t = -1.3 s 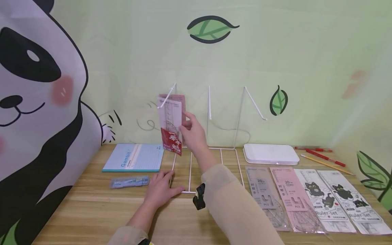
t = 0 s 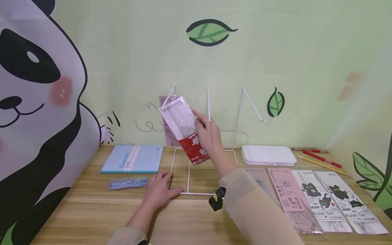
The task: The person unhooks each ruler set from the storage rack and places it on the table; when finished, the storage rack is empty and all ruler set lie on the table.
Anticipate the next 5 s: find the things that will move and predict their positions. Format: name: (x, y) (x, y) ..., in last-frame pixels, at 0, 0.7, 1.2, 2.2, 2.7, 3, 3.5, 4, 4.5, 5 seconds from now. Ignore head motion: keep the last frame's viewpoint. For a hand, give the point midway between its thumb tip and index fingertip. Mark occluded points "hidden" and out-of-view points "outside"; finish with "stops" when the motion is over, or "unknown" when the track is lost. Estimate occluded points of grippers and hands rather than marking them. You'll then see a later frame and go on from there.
red and white ruler set: (186, 131) (187, 133) (186, 136) (198, 163) (209, 186) (212, 197) (214, 208) (213, 216) (214, 219) (212, 219)
right hand: (193, 115) (194, 117) (192, 119) (198, 142) (204, 164) (204, 174) (202, 185) (198, 193) (197, 199) (197, 200)

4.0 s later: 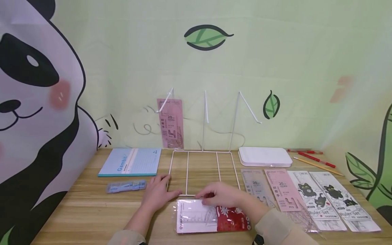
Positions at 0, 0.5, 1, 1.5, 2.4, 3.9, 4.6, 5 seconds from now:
red and white ruler set: (212, 216) (213, 220) (211, 220) (209, 216) (208, 215) (201, 215) stops
right hand: (197, 194) (196, 200) (195, 201) (195, 198) (193, 198) (187, 148) (182, 121) (181, 114)

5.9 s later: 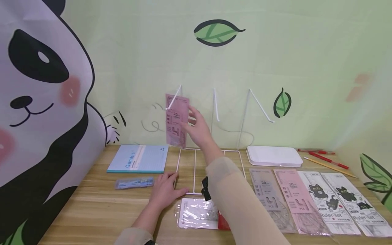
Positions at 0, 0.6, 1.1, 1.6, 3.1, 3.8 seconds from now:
pink ruler set: (177, 121) (174, 124) (177, 129) (177, 133) (190, 137) (195, 139)
right hand: (184, 114) (182, 116) (185, 114) (186, 117) (191, 118) (192, 121)

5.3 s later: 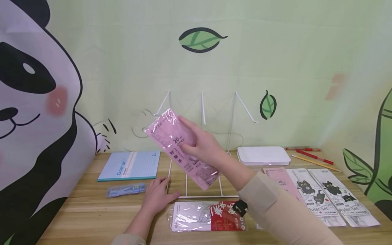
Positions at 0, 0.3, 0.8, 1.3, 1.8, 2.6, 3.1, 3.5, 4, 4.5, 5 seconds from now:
pink ruler set: (183, 149) (185, 151) (183, 148) (183, 146) (182, 145) (195, 165) (206, 189) (208, 211) (211, 225) (212, 233) (211, 237)
right hand: (179, 130) (181, 131) (179, 128) (177, 126) (177, 125) (185, 146) (190, 171) (189, 192) (191, 208) (192, 220) (191, 227)

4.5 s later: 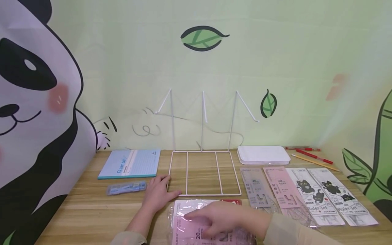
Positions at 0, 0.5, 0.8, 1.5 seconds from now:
right hand: (192, 218) (191, 225) (192, 226) (194, 221)

